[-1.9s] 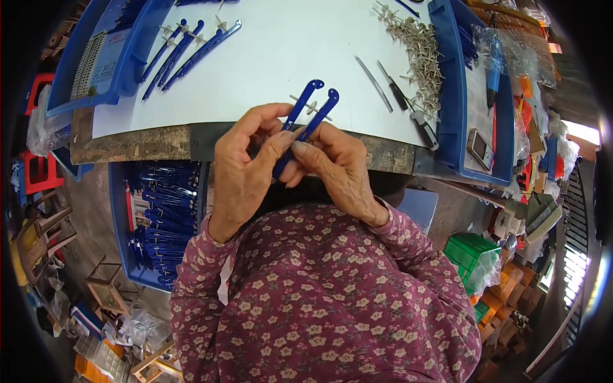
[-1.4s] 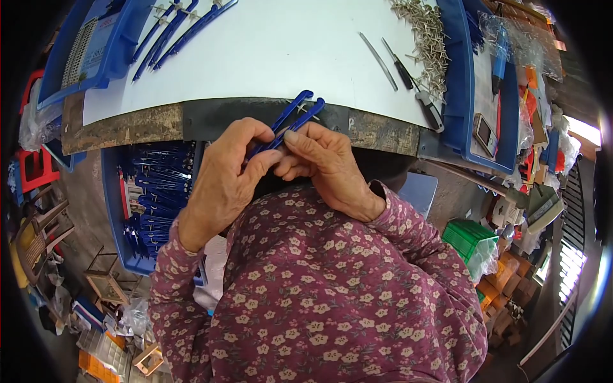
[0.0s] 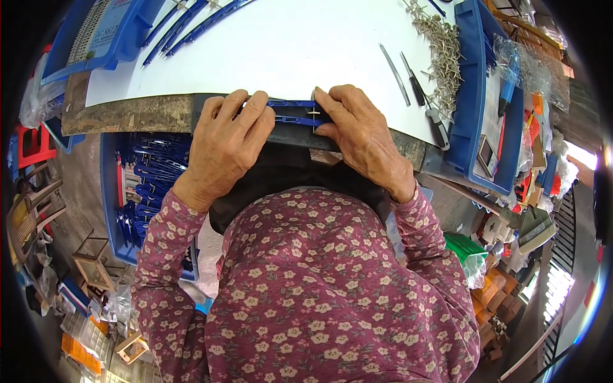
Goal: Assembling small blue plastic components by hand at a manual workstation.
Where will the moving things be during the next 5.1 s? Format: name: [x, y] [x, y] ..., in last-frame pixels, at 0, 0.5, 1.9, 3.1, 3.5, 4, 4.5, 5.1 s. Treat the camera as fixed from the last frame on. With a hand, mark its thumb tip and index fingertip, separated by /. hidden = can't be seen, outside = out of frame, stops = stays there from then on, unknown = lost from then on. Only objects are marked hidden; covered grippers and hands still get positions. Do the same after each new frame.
pair of blue plastic arms joined by a metal pin: [284, 111] [283, 111] [305, 121] [244, 115] [264, 114] [304, 122] [285, 117] [212, 117]
left hand: [257, 124]/[262, 110] [240, 128]/[249, 112] [261, 128]/[266, 119] [201, 126]/[209, 116] [218, 121]/[226, 111] [264, 130]/[270, 120] [242, 121]/[250, 111] [176, 130]/[179, 121]
right hand: [322, 130]/[315, 90] [323, 130]/[316, 93] [338, 141]/[335, 113] [288, 132]/[282, 113] [303, 135]/[297, 110] [340, 141]/[335, 119] [324, 133]/[319, 116] [255, 131]/[247, 116]

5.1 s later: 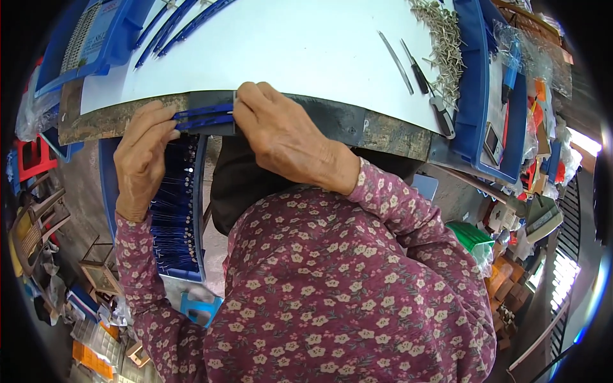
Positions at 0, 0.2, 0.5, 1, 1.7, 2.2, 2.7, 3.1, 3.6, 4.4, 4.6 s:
pair of blue plastic arms joined by a metal pin: [205, 116] [271, 111] [287, 104] [291, 109] [299, 112] [200, 122] [257, 111] [282, 110] [206, 113] [297, 113] [259, 109]
left hand: [170, 132]/[172, 123] [229, 120]/[233, 113] [243, 116]/[243, 110] [255, 120]/[258, 114] [259, 127]/[263, 117] [171, 141]/[171, 133] [216, 129]/[219, 120] [240, 124]/[243, 114] [173, 129]/[174, 122] [255, 123]/[270, 106] [213, 120]/[229, 101]
right hand: [251, 127]/[241, 113] [316, 125]/[306, 105] [325, 121]/[317, 97] [338, 120]/[324, 94] [339, 122]/[328, 96] [250, 130]/[235, 113] [301, 121]/[287, 102] [322, 122]/[311, 101] [250, 116]/[242, 102] [335, 125]/[329, 98] [298, 121]/[290, 96]

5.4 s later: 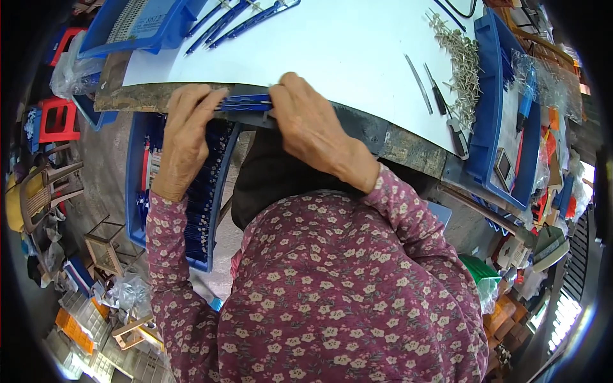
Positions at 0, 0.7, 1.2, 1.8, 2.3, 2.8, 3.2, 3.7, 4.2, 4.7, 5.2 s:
pair of blue plastic arms joined by a metal pin: [245, 102] [284, 103] [259, 102] [266, 123] [267, 112] [297, 70] [317, 34] outside outside stops
left hand: [206, 116]/[224, 90] [242, 108]/[262, 86] [224, 114]/[236, 92] [274, 157]/[267, 139] [283, 149]/[274, 129] [288, 112]/[289, 92] [298, 59]/[306, 47] [283, 2]/outside [306, 13]/outside [312, 17]/outside [260, 13]/[262, 5]
right hand: [285, 114]/[277, 101] [316, 116]/[313, 99] [291, 107]/[288, 95] [298, 99]/[294, 86] [290, 102]/[282, 82] [338, 68]/[310, 38] [359, 29]/[339, 7] outside outside outside outside

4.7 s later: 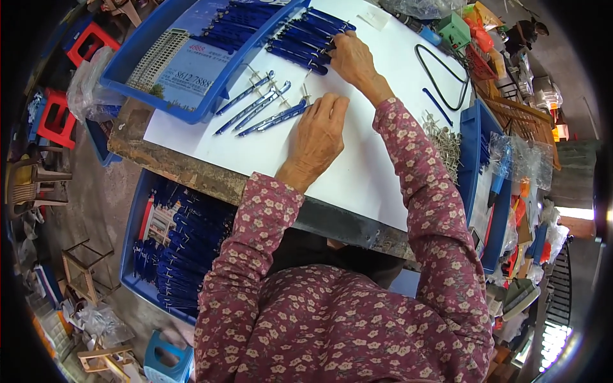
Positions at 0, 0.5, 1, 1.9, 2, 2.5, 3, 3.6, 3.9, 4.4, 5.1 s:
blue plastic arm with a metal pin: [278, 120] [278, 120] [278, 120] [278, 120] [278, 120] [307, 118] [312, 124] [341, 137] [327, 136] [318, 136] [329, 140]
left hand: [332, 121]/[344, 102] [289, 105]/[291, 97] [295, 114]/[296, 107] [312, 123]/[312, 115] [312, 122]/[313, 115] [319, 119]/[321, 112] [324, 123]/[327, 108] [358, 120]/[353, 128] [338, 109]/[341, 117] [327, 108]/[333, 116] [334, 112]/[340, 119]
right hand: [333, 55]/[338, 50] [357, 87]/[356, 78] [396, 156]/[395, 143] [391, 173]/[390, 163] [391, 176]/[390, 164] [417, 172]/[415, 160] [435, 157]/[431, 146] [494, 155]/[494, 151] [488, 166]/[486, 163] [477, 164]/[476, 160] [470, 163]/[474, 157]

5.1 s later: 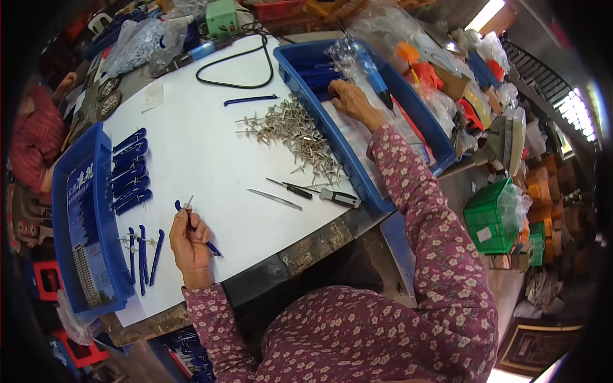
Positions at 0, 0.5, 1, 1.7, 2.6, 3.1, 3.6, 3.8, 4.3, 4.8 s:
blue plastic arm with a metal pin: [196, 231] [200, 231] [199, 230] [203, 221] [225, 204] [231, 214] [244, 207] [245, 209] [237, 208] [237, 206]
blue plastic arm with a hooked tip: hidden hidden hidden [343, 96] [270, 168] [269, 182] [271, 175] [272, 170] [268, 169] [269, 180]
left hand: [179, 212]/[187, 211] [182, 212]/[189, 215] [185, 212]/[190, 214] [193, 206]/[196, 199] [230, 193]/[229, 187] [232, 195]/[235, 189] [239, 186]/[242, 180] [239, 189]/[242, 184] [233, 191]/[235, 185] [234, 191]/[235, 182]
right hand: [334, 99]/[333, 91] [337, 104]/[335, 99] [338, 109]/[335, 102] [325, 82]/[337, 84] [261, 162]/[251, 165] [249, 161]/[245, 181] [249, 177]/[254, 183] [250, 190]/[253, 183] [248, 182]/[247, 179] [245, 174]/[249, 190]

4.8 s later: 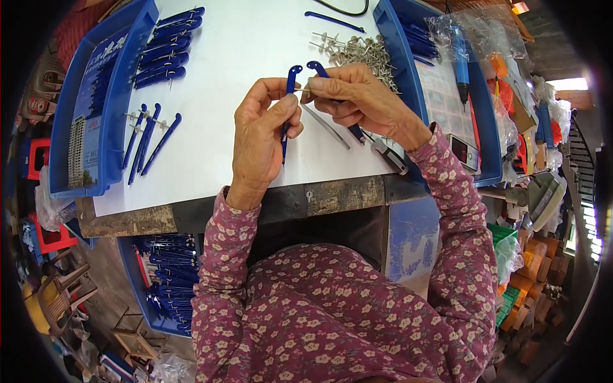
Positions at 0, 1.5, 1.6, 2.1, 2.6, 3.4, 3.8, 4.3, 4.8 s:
blue plastic arm with a metal pin: [287, 113] [272, 129] [279, 130] [289, 121] [291, 120] [287, 124] [286, 127] [284, 134] [281, 129]
blue plastic arm with a hooked tip: [338, 101] [329, 102] [325, 98] [335, 99] [332, 102] [326, 107] [324, 109] [319, 110] [323, 114]
left hand: [292, 95]/[295, 86] [274, 93]/[286, 86] [282, 94]/[290, 88] [303, 92]/[312, 82] [308, 89]/[315, 83] [302, 95]/[309, 86] [299, 97]/[307, 89] [291, 101]/[304, 95] [307, 104]/[303, 103]
right hand: [315, 81]/[307, 102] [323, 79]/[307, 86] [324, 77]/[310, 87] [331, 68]/[320, 80] [328, 70]/[319, 83] [322, 76]/[312, 84] [321, 80]/[312, 88] [317, 90]/[311, 93] [314, 92]/[313, 99]

